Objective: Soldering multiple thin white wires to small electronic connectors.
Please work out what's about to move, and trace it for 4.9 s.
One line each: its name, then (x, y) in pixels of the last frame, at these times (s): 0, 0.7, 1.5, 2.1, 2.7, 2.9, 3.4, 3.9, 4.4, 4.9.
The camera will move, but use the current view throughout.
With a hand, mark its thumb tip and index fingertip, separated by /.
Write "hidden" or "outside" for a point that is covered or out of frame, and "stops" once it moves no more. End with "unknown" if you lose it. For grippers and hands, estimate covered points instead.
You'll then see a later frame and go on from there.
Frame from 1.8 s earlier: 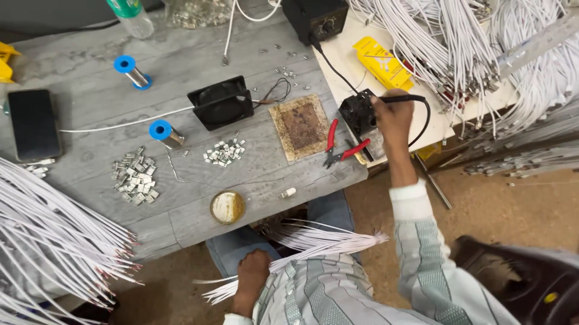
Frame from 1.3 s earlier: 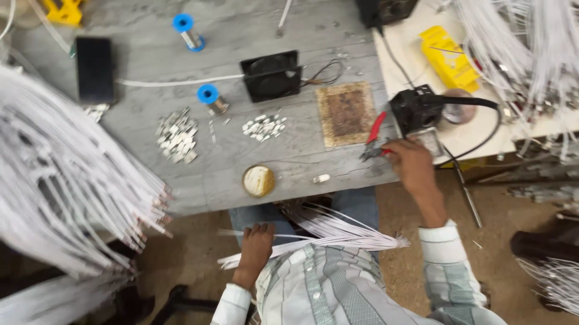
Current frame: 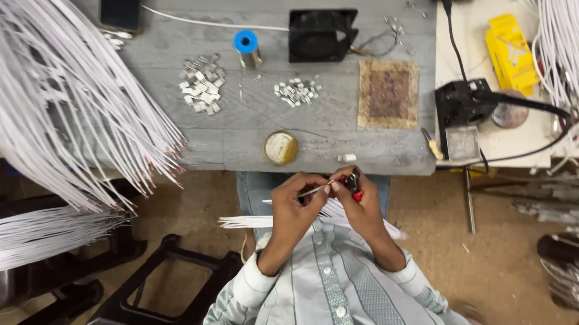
red-handled wire cutters: (355, 185) (357, 189) (355, 194) (351, 195) (340, 201) (341, 199) (342, 203) (343, 209) (344, 205) (343, 197)
thin white wire: (312, 190) (316, 193) (318, 200) (317, 202) (316, 196) (316, 195) (319, 199) (319, 205) (320, 205) (323, 201)
left hand: (326, 188)/(325, 181) (327, 191)/(325, 185) (330, 195)/(328, 194) (328, 196)/(325, 198) (327, 189)/(325, 187) (330, 188)/(328, 185) (327, 192)/(330, 190) (328, 200)/(330, 199) (327, 199)/(331, 198) (331, 193)/(334, 205)
right hand: (335, 185)/(333, 182) (338, 188)/(338, 175) (337, 190)/(339, 187) (333, 194)/(333, 196) (333, 202)/(332, 185) (336, 201)/(335, 185) (335, 203)/(335, 189) (334, 211)/(334, 206) (335, 209)/(337, 202) (337, 199)/(337, 199)

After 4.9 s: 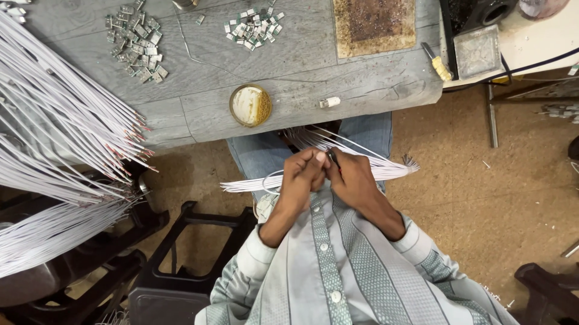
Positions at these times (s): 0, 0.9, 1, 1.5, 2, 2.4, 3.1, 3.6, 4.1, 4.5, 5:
red-handled wire cutters: (333, 160) (414, 54) stops
thin white wire: (313, 165) (313, 154) (308, 154) (315, 153) (312, 157) (315, 154) (311, 157) (312, 159) (313, 159) (307, 152) (314, 157)
left hand: (321, 155)/(326, 167) (317, 152)/(325, 146) (315, 150)/(320, 141) (316, 154)/(311, 134) (313, 157)/(304, 137) (316, 155)/(305, 141) (312, 160)/(303, 151) (314, 162)/(302, 140) (310, 161)/(298, 145) (309, 164)/(297, 136) (312, 160)/(308, 142)
right hand: (329, 159)/(330, 159) (417, 74)/(401, 61) (412, 79)/(403, 65) (324, 158)/(324, 151) (323, 164)/(326, 157) (324, 159)/(330, 154) (319, 165)/(322, 158) stops

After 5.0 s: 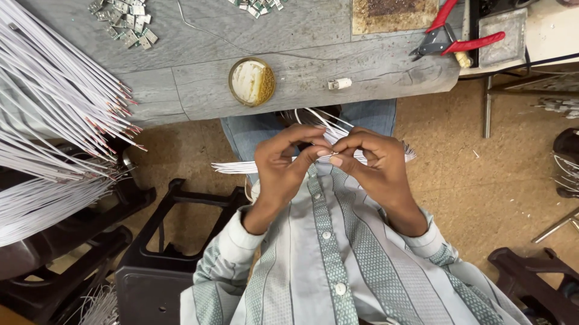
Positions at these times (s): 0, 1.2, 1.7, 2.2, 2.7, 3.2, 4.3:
thin white wire: (327, 146) (323, 146) (322, 141) (322, 137) (323, 133) (345, 129) (356, 114)
left hand: (325, 150)/(322, 130) (324, 155)/(317, 123) (322, 158)/(307, 122) (322, 153)/(314, 133) (292, 124)/(295, 114) (236, 9)/(228, 5) (322, 98)/(324, 91)
right hand: (332, 160)/(334, 150) (329, 163)/(329, 157) (331, 160)/(333, 153) (333, 155)/(336, 147) (337, 149)/(338, 143) (357, 120)/(352, 118) (354, 107)/(353, 109)

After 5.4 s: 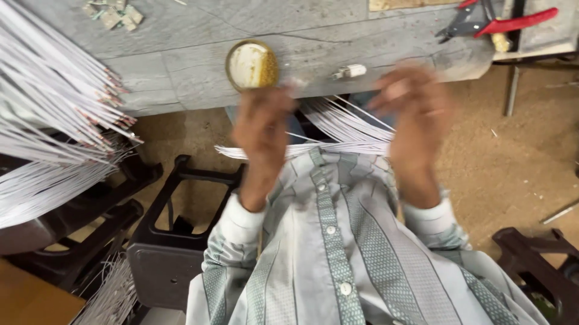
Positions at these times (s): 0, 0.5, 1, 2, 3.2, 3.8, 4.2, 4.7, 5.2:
black soldering iron: hidden hidden hidden (437, 90) (379, 147) (379, 151) (376, 149) (369, 153) (368, 153)
thin white wire: (276, 99) (232, 90) (241, 84) (319, 68) (317, 92) (319, 93) stops
left hand: (279, 102)/(285, 95) (240, 85)/(254, 79) (247, 82)/(260, 73) (319, 71)/(323, 54) (313, 98)/(326, 84) stops

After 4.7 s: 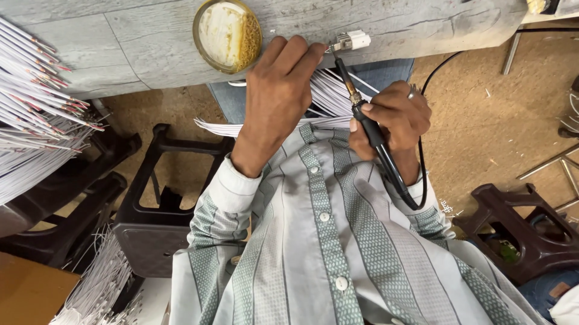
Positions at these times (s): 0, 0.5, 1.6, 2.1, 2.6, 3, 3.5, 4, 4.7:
black soldering iron: (373, 131) (372, 131) (372, 126) (380, 127) (376, 127) (362, 130) (388, 119) (431, 76) (443, 65)
left hand: (311, 58)/(320, 44) (310, 60)/(321, 46) (307, 66)/(320, 45) (311, 61)/(320, 47) (308, 68)/(321, 47) (311, 70)/(322, 47) (311, 71)/(322, 48) (327, 58)/(329, 44) (322, 61)/(326, 48)
right hand: (355, 113)/(368, 107) (355, 114)/(366, 105) (358, 107)/(370, 101) (362, 112)/(379, 102) (360, 113)/(375, 105) (347, 118)/(357, 113) (374, 118)/(401, 107) (417, 62)/(434, 51) (422, 45)/(437, 35)

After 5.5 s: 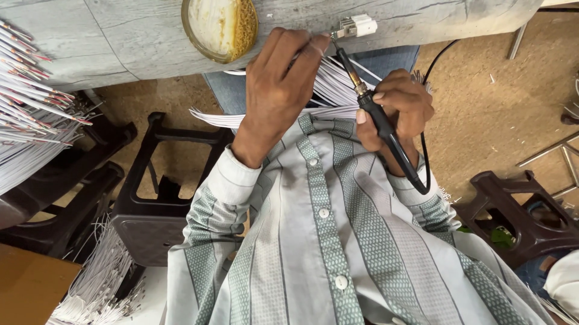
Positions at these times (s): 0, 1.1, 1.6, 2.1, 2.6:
black soldering iron: (378, 117) (378, 119) (379, 113) (382, 112) (423, 83)
right hand: (360, 106)/(383, 95) (361, 107)/(384, 98) (364, 100)/(385, 88) (365, 102)/(386, 88) (419, 72)/(434, 52)

